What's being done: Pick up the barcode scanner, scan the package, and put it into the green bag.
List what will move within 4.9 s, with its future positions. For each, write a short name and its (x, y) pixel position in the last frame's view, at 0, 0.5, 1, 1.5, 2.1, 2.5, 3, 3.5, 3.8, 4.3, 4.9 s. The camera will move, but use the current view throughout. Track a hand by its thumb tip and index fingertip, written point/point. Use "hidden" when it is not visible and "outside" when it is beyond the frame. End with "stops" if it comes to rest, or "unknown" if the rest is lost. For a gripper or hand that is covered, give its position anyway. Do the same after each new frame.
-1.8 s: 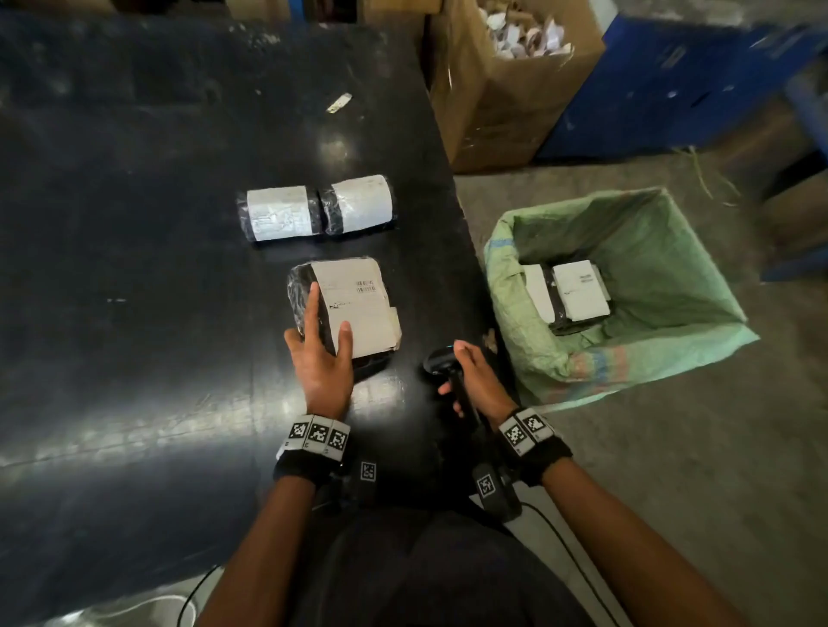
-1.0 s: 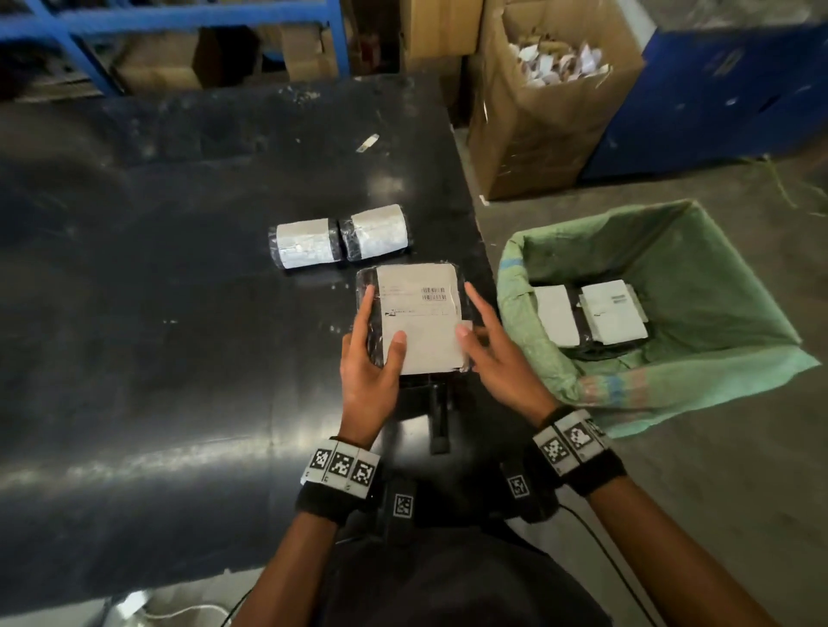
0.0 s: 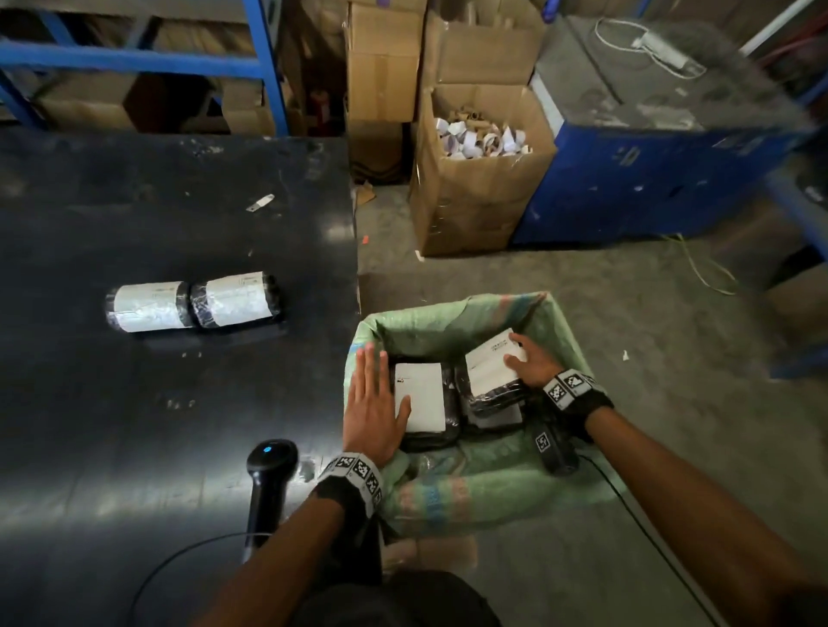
black barcode scanner: (268, 485) (268, 485) (268, 485) (268, 485) (269, 482) (268, 476) (156, 431) (141, 454) (187, 473) (248, 479) (251, 478)
flat black package with white label: (493, 370) (496, 386) stops
black roll package with white label: (149, 306) (149, 306) (149, 306) (149, 306) (162, 306) (125, 332) (120, 403) (121, 410) (122, 419) (136, 422) (317, 437)
left hand: (406, 393)/(381, 355) (400, 401)/(377, 360) (395, 390)/(382, 353) (162, 345)/(147, 301) (133, 328)/(139, 273) (110, 365)/(96, 322) (112, 444)/(80, 393) (116, 452)/(82, 399) (113, 464)/(81, 409) (124, 466)/(95, 409) (276, 476)/(285, 391)
right hand: (503, 357)/(509, 335) (516, 391)/(519, 358) (502, 377)/(499, 355) (277, 413)/(292, 384) (253, 457)/(267, 432) (253, 440)/(265, 428) (125, 404)/(135, 378) (106, 429)/(117, 396) (156, 443)/(164, 427) (245, 452)/(270, 431) (327, 483)/(342, 399)

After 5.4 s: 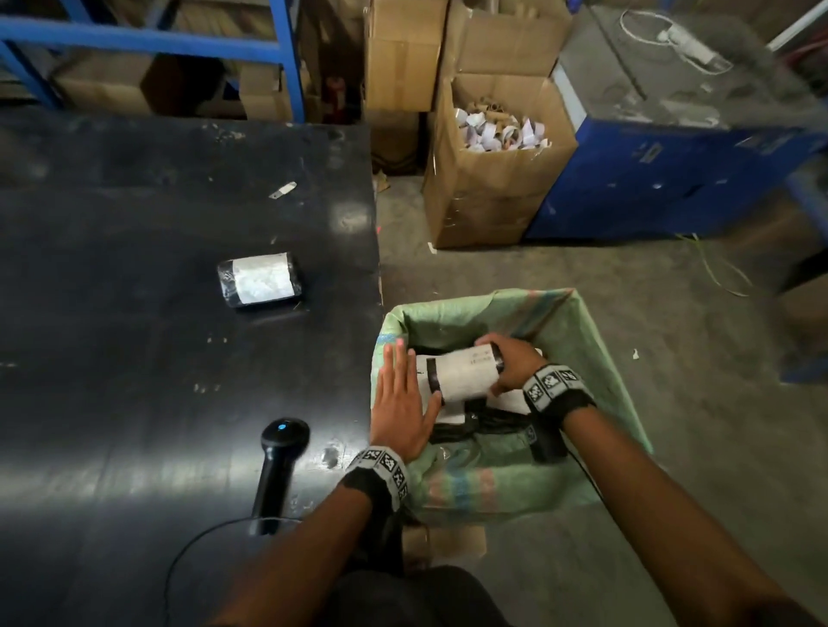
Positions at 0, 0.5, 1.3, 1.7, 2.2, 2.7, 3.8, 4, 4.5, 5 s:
black barcode scanner: (278, 464) (278, 464) (278, 464) (282, 459) (282, 450) (237, 445) (289, 464) stops
black roll package with white label: (464, 372) (439, 360) stops
black roll package with white label: (260, 279) (260, 279) (260, 279) (258, 277) (207, 347) (163, 398) (167, 434) (218, 450) (383, 443) (521, 359)
left hand: (435, 387)/(408, 351) (417, 391)/(406, 351) (207, 304)/(201, 264) (245, 290)/(236, 261) (206, 380)/(189, 337) (174, 436)/(141, 388) (176, 468)/(152, 409) (207, 485)/(203, 416) (356, 476)/(360, 400) (428, 381)/(399, 337)
right hand: (491, 397)/(479, 349) (459, 377)/(456, 331) (271, 431)/(306, 408) (281, 420)/(298, 405) (275, 421)/(281, 403) (191, 437)/(237, 389) (281, 449)/(313, 415) (265, 502)/(298, 414) (417, 490)/(430, 410) (547, 385)/(540, 338)

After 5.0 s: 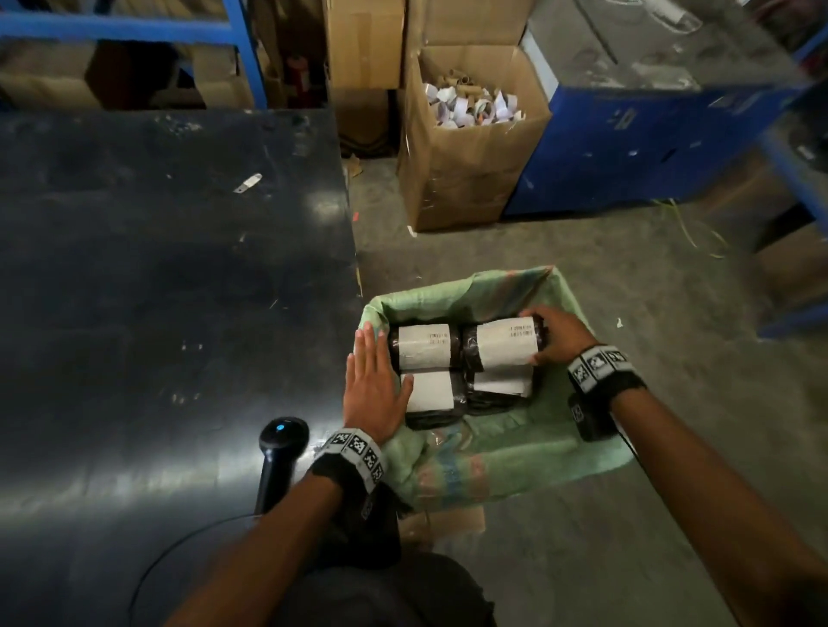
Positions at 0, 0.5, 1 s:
black roll package with white label: (505, 343) (501, 332) (467, 336)
left hand: (412, 373)/(379, 330) (405, 377)/(381, 333) (222, 398)/(201, 366)
right hand: (532, 366)/(523, 319) (519, 346)/(514, 310) (323, 377)/(328, 347)

